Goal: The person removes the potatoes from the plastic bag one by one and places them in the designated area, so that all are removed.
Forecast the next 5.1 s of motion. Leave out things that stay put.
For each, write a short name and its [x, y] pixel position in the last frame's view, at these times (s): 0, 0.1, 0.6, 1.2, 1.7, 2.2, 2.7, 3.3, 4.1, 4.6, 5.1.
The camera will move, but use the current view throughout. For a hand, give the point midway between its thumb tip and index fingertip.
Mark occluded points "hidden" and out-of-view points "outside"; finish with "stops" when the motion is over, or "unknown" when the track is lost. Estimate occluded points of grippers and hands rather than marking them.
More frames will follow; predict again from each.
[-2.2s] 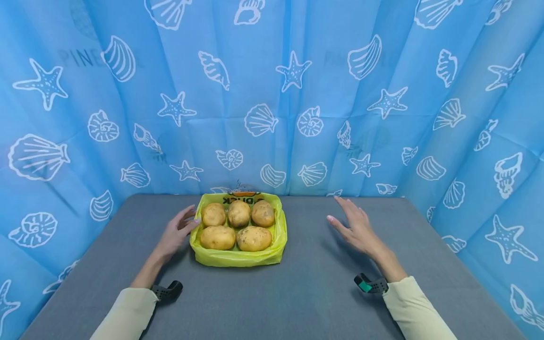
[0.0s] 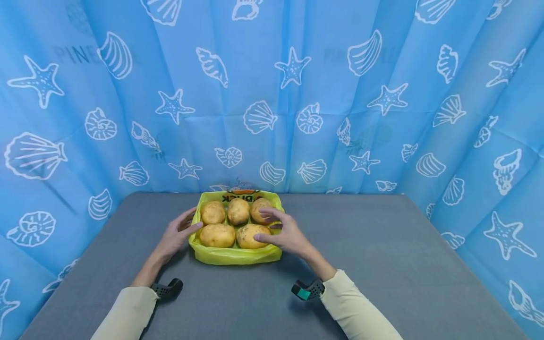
oval yellow potato with dark spots: [252, 236] [252, 236] [252, 236] [254, 237] [254, 237] [256, 229] [264, 215] [278, 199] [309, 194] [306, 205] [304, 210]
right hand: [263, 223] [261, 225] [258, 235] [257, 236] [257, 236] [259, 229] [266, 214] [281, 199] [312, 194] [310, 205] [307, 210]

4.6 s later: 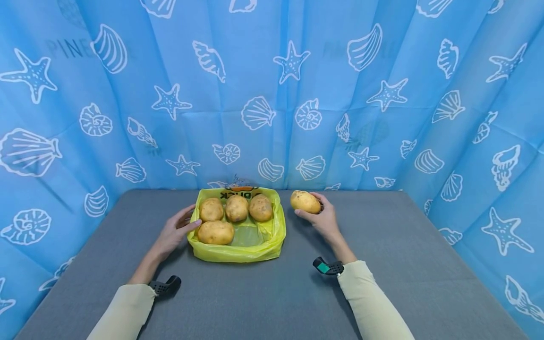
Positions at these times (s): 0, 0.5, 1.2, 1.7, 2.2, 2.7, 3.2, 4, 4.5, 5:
right hand: [309, 202] [306, 206] [305, 209] [307, 208] [306, 208] [306, 208] [305, 210] [310, 202] [307, 194] [283, 195]

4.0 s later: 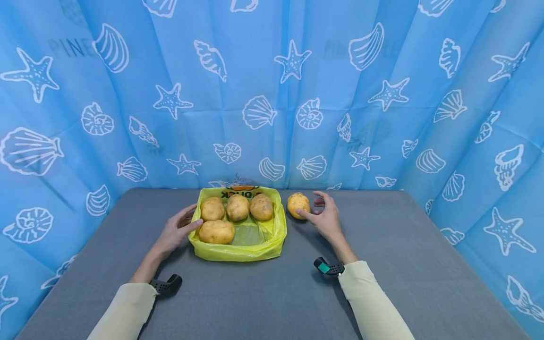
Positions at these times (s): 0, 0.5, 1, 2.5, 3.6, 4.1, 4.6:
brownish yellow potato: [262, 208] [262, 208] [262, 208] [260, 206] [270, 197] [297, 197] [318, 199]
right hand: [311, 201] [308, 194] [284, 195] [261, 206] [272, 197] [299, 195] [321, 196]

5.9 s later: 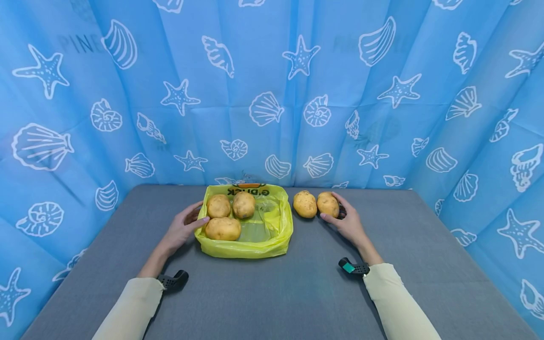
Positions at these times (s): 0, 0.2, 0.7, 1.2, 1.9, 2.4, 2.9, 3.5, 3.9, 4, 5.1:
right hand: [333, 203] [332, 203] [334, 202] [336, 196] [302, 188] [271, 192] [256, 197] [248, 198] stops

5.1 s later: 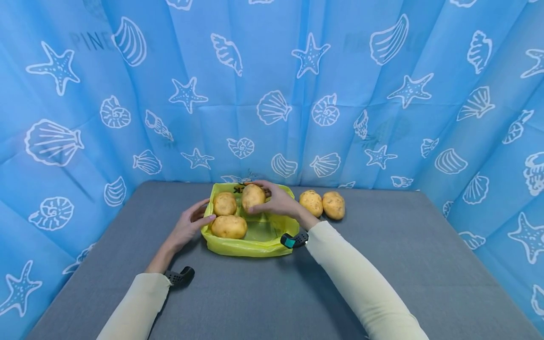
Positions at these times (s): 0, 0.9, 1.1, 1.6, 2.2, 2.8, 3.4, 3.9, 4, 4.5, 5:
roundish yellow potato: [253, 198] [284, 194] [297, 192] [327, 189] [356, 189] [359, 202] [357, 206] stops
right hand: [255, 195] [290, 191] [302, 190] [333, 186] [362, 185] [365, 197] [363, 202] [361, 199] [361, 199] [365, 194] [363, 190]

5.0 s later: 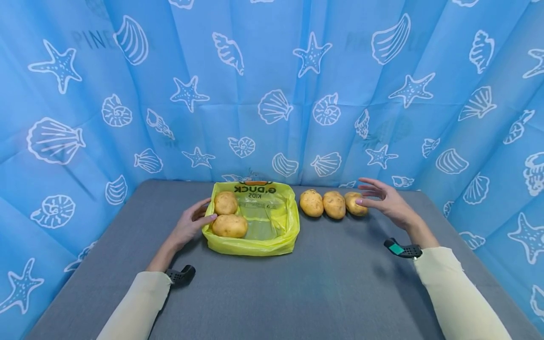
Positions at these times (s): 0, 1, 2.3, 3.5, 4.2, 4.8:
right hand: [364, 189] [333, 194] [277, 201] [241, 217] [235, 223] [233, 224]

